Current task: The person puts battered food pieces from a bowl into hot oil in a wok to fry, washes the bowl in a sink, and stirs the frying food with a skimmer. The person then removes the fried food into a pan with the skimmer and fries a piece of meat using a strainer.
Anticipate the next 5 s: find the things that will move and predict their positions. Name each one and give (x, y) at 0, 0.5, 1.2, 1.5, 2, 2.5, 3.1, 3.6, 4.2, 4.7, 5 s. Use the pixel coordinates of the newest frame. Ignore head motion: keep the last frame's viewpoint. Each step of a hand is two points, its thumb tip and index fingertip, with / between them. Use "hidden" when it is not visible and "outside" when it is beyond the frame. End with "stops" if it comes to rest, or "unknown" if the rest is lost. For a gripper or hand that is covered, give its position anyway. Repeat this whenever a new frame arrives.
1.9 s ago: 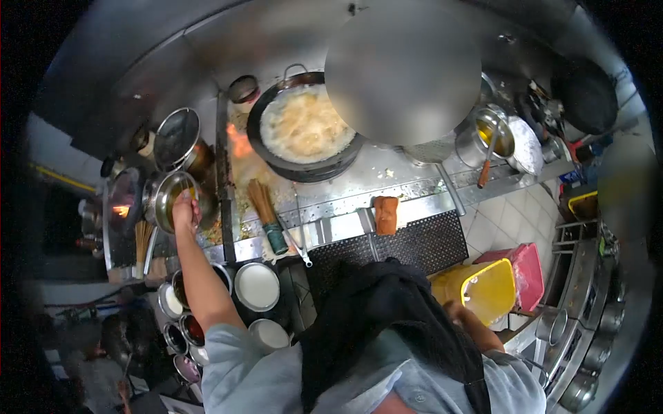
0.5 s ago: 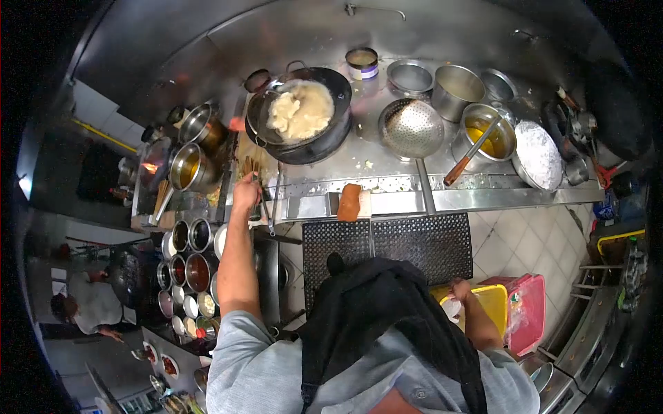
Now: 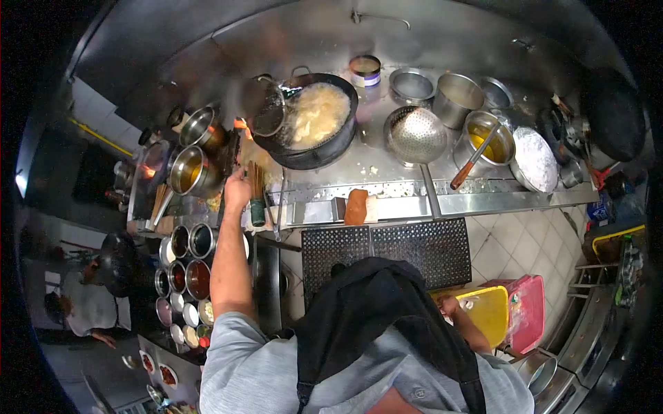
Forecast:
wire mesh skimmer: (262, 110) (249, 106) (281, 120) (265, 118) (262, 117) (247, 104) (238, 86) (245, 80) (255, 89) (295, 122) (291, 120)
left hand: (247, 177)/(246, 168) (229, 158)/(230, 153) (267, 172)/(271, 166) (254, 181)/(258, 172) (255, 186)/(258, 177) (237, 171)/(238, 162) (229, 114)/(229, 110) (219, 136)/(221, 126) (229, 153)/(230, 144) (271, 171)/(270, 173) (267, 179)/(270, 180)
right hand: (439, 302)/(434, 302) (422, 323)/(423, 320) (423, 320)/(419, 318) (422, 318)/(423, 310) (434, 316)/(435, 313) (422, 303)/(425, 303) (407, 312)/(405, 314) (409, 304)/(409, 306) (432, 321)/(434, 317) (446, 313)/(442, 314) (446, 305)/(443, 306)

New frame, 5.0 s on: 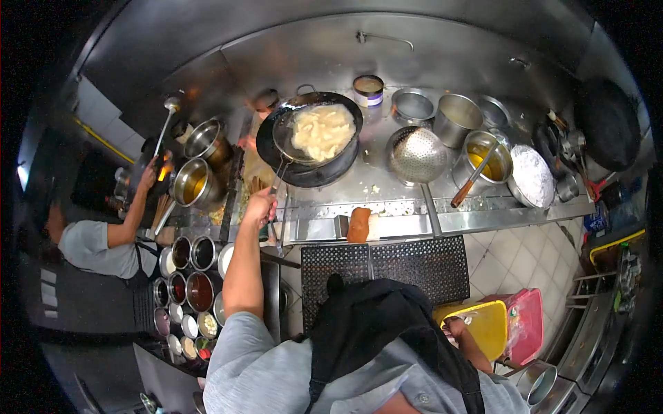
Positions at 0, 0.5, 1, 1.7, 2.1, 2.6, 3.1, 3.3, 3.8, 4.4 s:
wire mesh skimmer: (299, 138) (277, 139) (255, 115) (298, 130) (287, 128) (289, 123) (258, 122) (278, 145) (300, 139) (289, 132)
left hand: (274, 195)/(277, 196) (261, 207)/(261, 197) (238, 176)/(237, 166) (285, 183)/(288, 177) (272, 193)/(274, 183) (273, 196)/(270, 184) (243, 182)/(244, 172) (257, 187)/(260, 188) (278, 190)/(281, 186) (266, 199)/(267, 191)
right hand: (445, 320)/(442, 321) (442, 313)/(437, 314) (431, 320)/(433, 326) (428, 332)/(428, 331) (432, 328)/(431, 324) (436, 321)/(437, 322) (437, 329)/(434, 331) (438, 332)/(437, 334) (440, 316)/(437, 317) (435, 319)/(436, 322)

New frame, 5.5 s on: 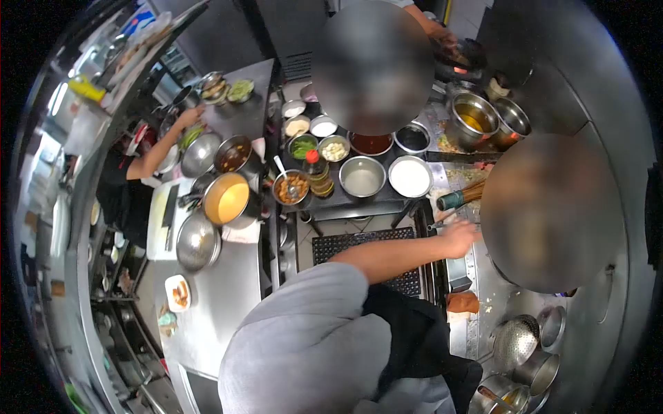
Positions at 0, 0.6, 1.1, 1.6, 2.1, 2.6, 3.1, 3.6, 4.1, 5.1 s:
wire mesh skimmer: hidden (546, 242) (550, 238) (546, 208) (545, 193) (536, 230) (540, 228) (542, 211) (542, 204) (550, 188)
left hand: (466, 245)/(474, 238) (371, 288)/(374, 285) (493, 220)/(504, 214) (504, 185)/(515, 187) (507, 173)/(515, 176) (498, 207)/(502, 209) (494, 223)/(501, 221) (494, 218)/(504, 211) (493, 196)/(502, 195) (506, 178)/(514, 178)
right hand: (420, 346)/(421, 344) (410, 370)/(411, 368) (375, 373)/(376, 372) (352, 352)/(353, 352) (341, 350)/(343, 351) (319, 354)/(325, 353) (314, 368)/(320, 366) (304, 373)/(305, 370) (310, 354)/(310, 350) (308, 357)/(311, 349)

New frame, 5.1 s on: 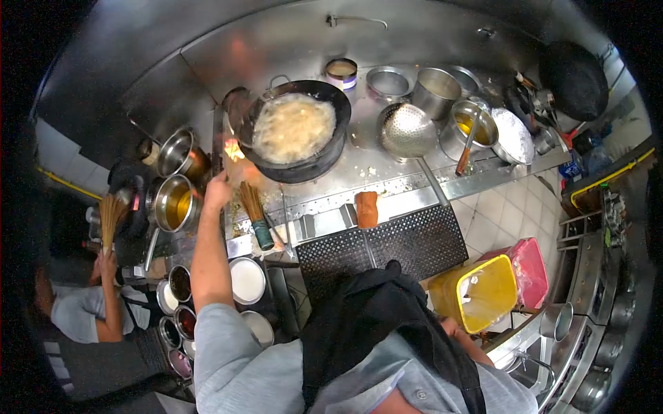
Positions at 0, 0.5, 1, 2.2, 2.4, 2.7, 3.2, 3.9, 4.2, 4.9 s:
wire mesh skimmer: (239, 118) (258, 129) (240, 126) (254, 131) (237, 105) (231, 103) (266, 99) (287, 125) stops
left hand: (230, 183)/(230, 170) (255, 203)/(252, 190) (247, 201)/(242, 186) (236, 209)/(236, 194) (222, 175)/(224, 162) (222, 134)/(221, 132) (241, 169)/(244, 152) (353, 289)/(351, 290) (347, 324)/(347, 329) outside
right hand: (439, 339)/(431, 339) (452, 318)/(444, 322) (460, 285)/(456, 289) (431, 308)/(428, 305) (427, 314)/(425, 309) (430, 318)/(434, 321) (431, 306)/(426, 308) (463, 272)/(459, 275) (442, 291)/(437, 292) (423, 325)/(421, 324)

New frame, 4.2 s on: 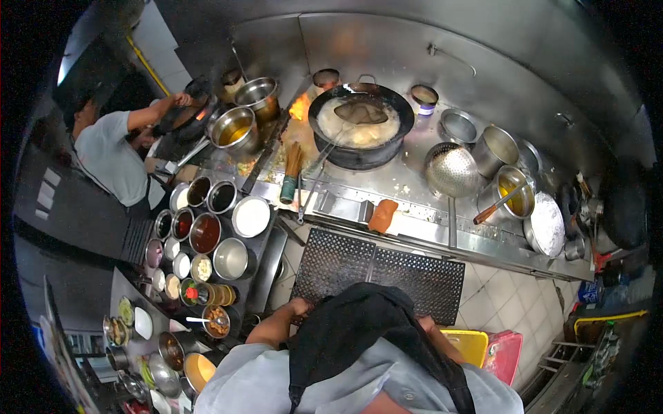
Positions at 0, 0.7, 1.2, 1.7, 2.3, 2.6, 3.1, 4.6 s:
left hand: (311, 307)/(309, 312) (178, 402)/outside (174, 399)/(193, 409) (178, 392)/(191, 403) (159, 391)/(156, 392) (96, 373)/(90, 364) (134, 398)/(136, 400) (288, 253)/(296, 255)
right hand: (411, 331)/(406, 330) (375, 347)/(373, 345) (374, 357)/(372, 355) (384, 351)/(381, 351) (383, 356)/(380, 354) (383, 354)/(383, 352) (371, 347)/(372, 349) (484, 222)/(485, 229)

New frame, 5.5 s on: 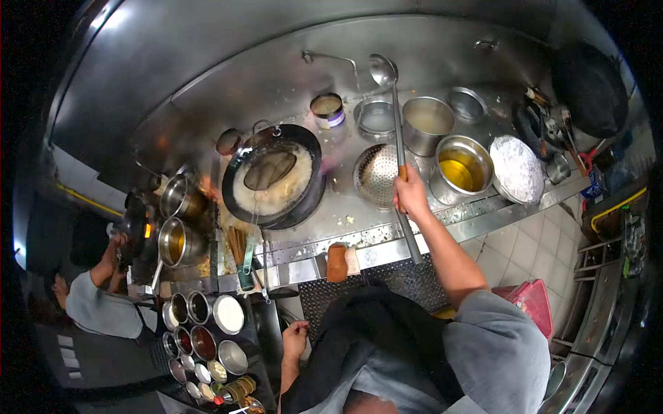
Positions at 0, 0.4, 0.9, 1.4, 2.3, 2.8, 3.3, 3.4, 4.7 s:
wire mesh skimmer: (268, 173) (268, 173) (268, 173) (228, 158) (262, 166) (258, 172) (269, 172) (264, 170) (266, 165)
steel ladle with wooden handle: (397, 124) (392, 106) (454, 154) (467, 184) (465, 196) stops
large perforated steel strainer: (382, 179) (382, 179) (382, 179) (382, 179) (382, 179) (382, 179) (382, 179) (382, 179) (389, 192)
left hand: (303, 327)/(307, 324) (299, 303)/(303, 300) (253, 260)/(246, 250) (202, 234)/(201, 218) (233, 243)/(234, 234) (225, 273)/(223, 257) (253, 260)/(252, 245) (251, 259)/(250, 244) (208, 239)/(213, 224)
right hand: (397, 178)/(396, 165) (410, 152)/(405, 139) (448, 204)/(456, 188) (456, 224)/(469, 209) (413, 329)/(421, 320) (434, 324)/(440, 312) (446, 314)/(446, 307) (447, 309)/(447, 301) (401, 261)/(401, 261)

